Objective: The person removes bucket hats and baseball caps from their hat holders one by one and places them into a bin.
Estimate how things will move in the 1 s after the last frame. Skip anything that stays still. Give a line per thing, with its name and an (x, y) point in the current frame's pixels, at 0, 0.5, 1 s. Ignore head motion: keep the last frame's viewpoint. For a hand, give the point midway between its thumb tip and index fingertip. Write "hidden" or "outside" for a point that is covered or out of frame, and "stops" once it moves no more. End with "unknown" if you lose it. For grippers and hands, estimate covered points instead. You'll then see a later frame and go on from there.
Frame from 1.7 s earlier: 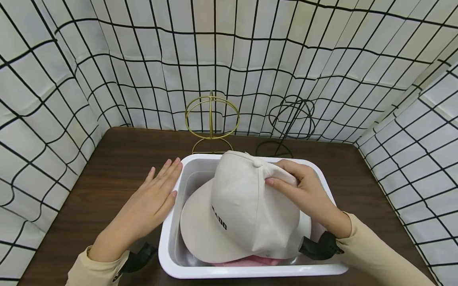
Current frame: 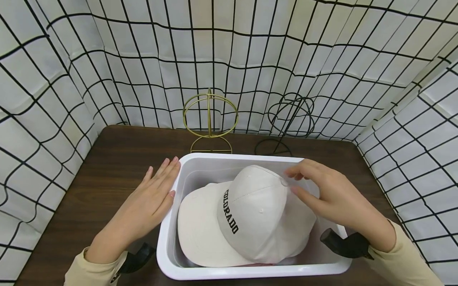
right hand: (278, 182) (240, 194) (245, 205)

